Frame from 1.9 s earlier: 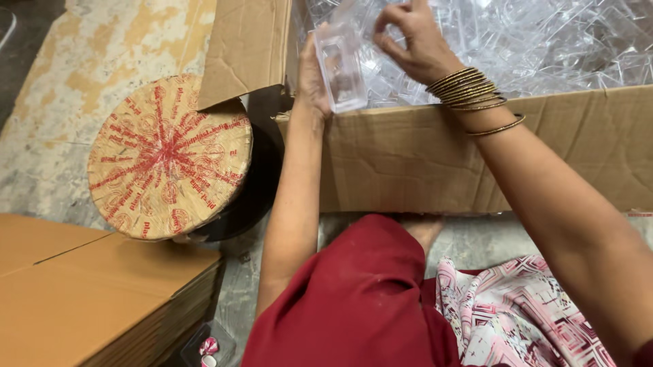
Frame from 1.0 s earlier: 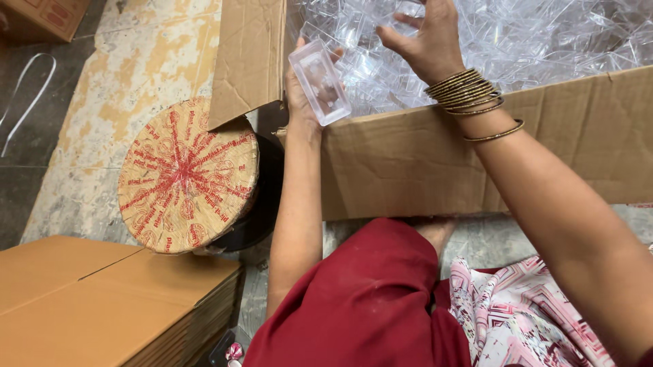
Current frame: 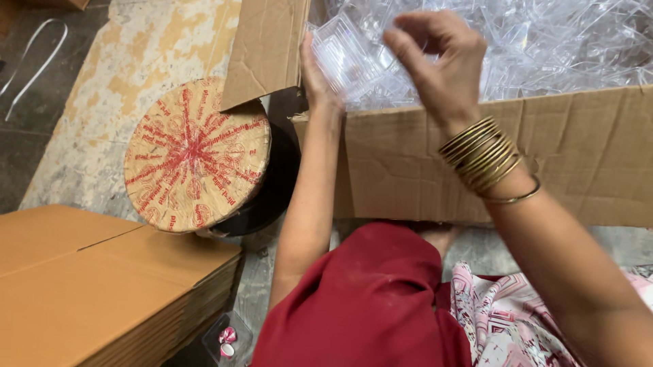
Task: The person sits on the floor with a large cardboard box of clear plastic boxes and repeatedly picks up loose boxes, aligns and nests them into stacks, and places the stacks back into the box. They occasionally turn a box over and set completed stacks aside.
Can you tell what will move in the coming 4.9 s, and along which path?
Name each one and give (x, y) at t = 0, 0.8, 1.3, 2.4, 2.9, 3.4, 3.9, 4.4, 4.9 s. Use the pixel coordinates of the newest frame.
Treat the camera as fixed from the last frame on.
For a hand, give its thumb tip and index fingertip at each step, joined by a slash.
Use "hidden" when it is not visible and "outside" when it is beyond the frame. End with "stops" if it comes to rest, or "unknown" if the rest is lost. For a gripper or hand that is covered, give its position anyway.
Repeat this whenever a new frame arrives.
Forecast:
stack of nested clear plastic boxes: (342, 59) (329, 84) (336, 56) (335, 56) (336, 54) (356, 58) (339, 69) (337, 69) (349, 55)
clear plastic box: hidden (362, 33) (396, 21) hidden hidden hidden hidden hidden hidden
clear plastic box: hidden hidden hidden hidden hidden hidden (423, 24) (415, 34) (392, 22)
left hand: (304, 31)/(324, 29) (326, 32)/(365, 31) (294, 40)/(313, 39) (278, 46)/(301, 45) (280, 46)/(303, 44) (331, 31)/(365, 31) (340, 37)/(370, 34) (323, 31)/(368, 34) (294, 34)/(316, 40)
right hand: (393, 40)/(399, 28) (376, 61)/(389, 13) (388, 37)/outside (380, 41)/(395, 17) (366, 65)/(370, 32) unknown

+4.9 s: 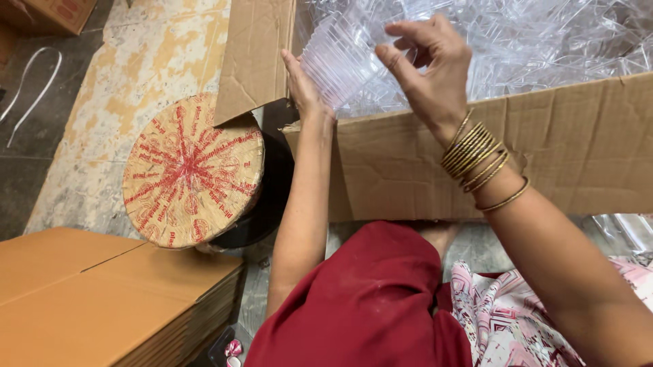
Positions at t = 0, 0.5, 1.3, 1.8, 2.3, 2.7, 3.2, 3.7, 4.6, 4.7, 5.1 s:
stack of nested clear plastic boxes: (335, 63) (333, 68) (319, 68) (314, 61) (324, 62) (294, 73) (300, 78) (313, 71) (328, 66) (328, 64) (322, 61)
clear plastic box: (369, 31) (374, 43) hidden hidden hidden hidden hidden hidden hidden hidden hidden
clear plastic box: hidden hidden hidden hidden hidden hidden outside outside (351, 16) (347, 20) hidden
left hand: (278, 47)/(301, 52) (278, 47)/(304, 51) (269, 51)/(295, 47) (280, 50)/(308, 36) (297, 41)/(325, 26) (280, 59)/(314, 56) (292, 49)/(326, 55) (290, 52)/(317, 45) (276, 59)/(299, 53) (276, 59)/(300, 52) (281, 58)/(307, 45)
right hand: (383, 47)/(391, 32) (386, 60)/(398, 34) (347, 76)/(365, 50) (413, 8)/(403, 7) unknown

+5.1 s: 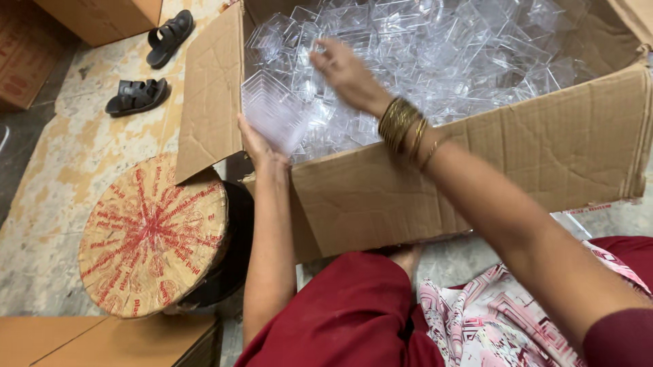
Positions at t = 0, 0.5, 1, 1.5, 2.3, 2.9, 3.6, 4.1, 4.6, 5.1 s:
stack of nested clear plastic boxes: (273, 111) (265, 115) (280, 118) (283, 117) (268, 118) (263, 122) (265, 130) (271, 135) (273, 129) (278, 121)
clear plastic box: hidden hidden hidden hidden hidden (327, 64) (322, 89) (326, 93) (329, 99) (334, 61)
left hand: (235, 113)/(258, 99) (237, 98)/(268, 81) (255, 100)/(274, 95) (254, 108)/(278, 94) (238, 109)/(261, 92) (239, 115)/(261, 99) (268, 113)/(288, 110) (286, 119)/(298, 113) (267, 112)/(294, 107) (256, 106)/(284, 96)
right hand: (319, 58)/(324, 69) (357, 75)/(357, 74) (362, 45)/(358, 39) (351, 55)/(352, 53) (320, 131)/(335, 118) (330, 76)/(329, 51) (330, 59)/(328, 74) (338, 48)/(329, 77) (328, 61)/(322, 87) (333, 76)/(326, 50)

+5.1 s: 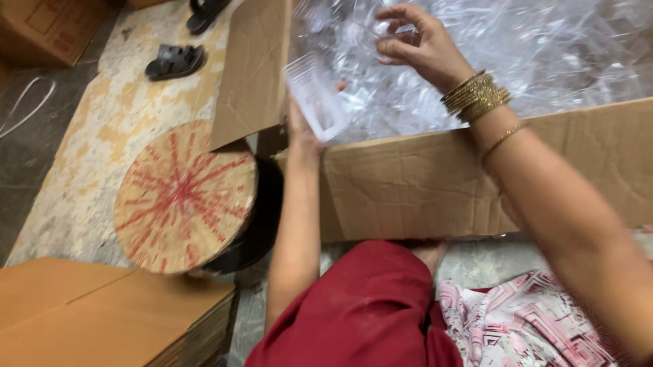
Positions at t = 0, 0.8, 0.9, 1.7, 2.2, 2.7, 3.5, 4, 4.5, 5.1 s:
stack of nested clear plastic boxes: (315, 97) (447, 113) (536, 168) (622, 194) outside outside outside outside outside (637, 189)
clear plastic box: (386, 37) outside outside outside hidden hidden hidden hidden hidden hidden
left hand: (295, 78)/(324, 71) (455, 88)/(482, 95) (521, 124)/(555, 139) (520, 142)/(538, 151) (523, 138)/(563, 144) (580, 176)/(578, 167) (571, 174)/(568, 133) (573, 170)/(569, 127) (570, 172)/(554, 112) (558, 185)/(548, 103)
right hand: (382, 53)/(378, 24) outside outside outside outside outside outside outside outside outside

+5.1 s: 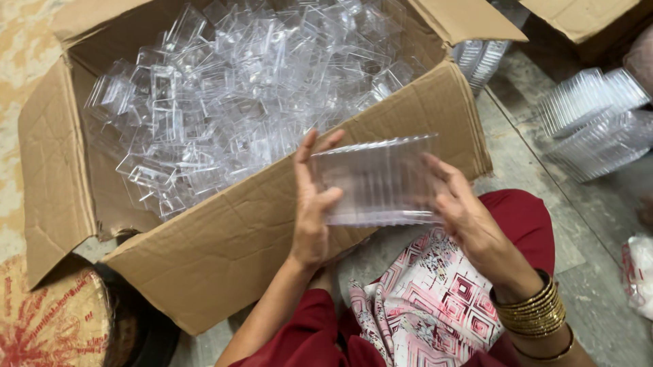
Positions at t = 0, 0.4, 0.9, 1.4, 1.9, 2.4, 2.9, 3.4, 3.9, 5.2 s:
stack of nested clear plastic boxes: (375, 183) (380, 201) (394, 198) (456, 222) (603, 201) (611, 195) (626, 189) stops
large open cardboard box of plastic boxes: (260, 133) (260, 133) (260, 133) (260, 133) (314, 93) (274, 82) (255, 104) (258, 113) (258, 125) (237, 101)
clear plastic box: hidden hidden hidden hidden (428, 201) (428, 201) (428, 201) (422, 200) (414, 200) (377, 155)
left hand: (339, 196)/(313, 128) (279, 183)/(298, 133) (272, 165)/(320, 150) (286, 179)/(292, 156) (290, 171)/(272, 151) (294, 172)/(263, 154) (305, 175)/(279, 147) (312, 179)/(282, 150) (313, 181)/(285, 149) (303, 364)/(304, 359)
right hand: (445, 198)/(435, 154) (418, 233)/(416, 171) (419, 239)/(410, 201) (427, 251)/(423, 228) (564, 219)/(608, 222) (570, 205)/(627, 208) (507, 175)/(504, 170) (431, 197)/(437, 177) (442, 193)/(412, 177) (375, 182)/(408, 122)

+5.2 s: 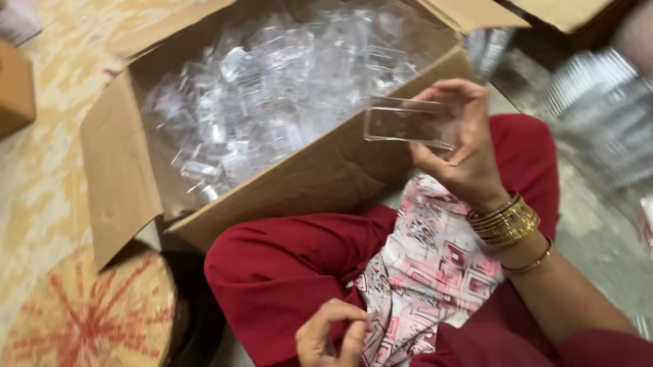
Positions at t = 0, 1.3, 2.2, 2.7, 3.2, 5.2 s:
clear plastic box: (411, 122) outside hidden hidden hidden outside
left hand: (350, 319)/(351, 313) (368, 231)/(368, 229) (338, 184)/(341, 183) (198, 65)/(212, 68) (229, 101)/(229, 106) unknown
right hand: (411, 144)/(440, 86) outside (643, 300)/outside (329, 44)/(332, 35) unknown

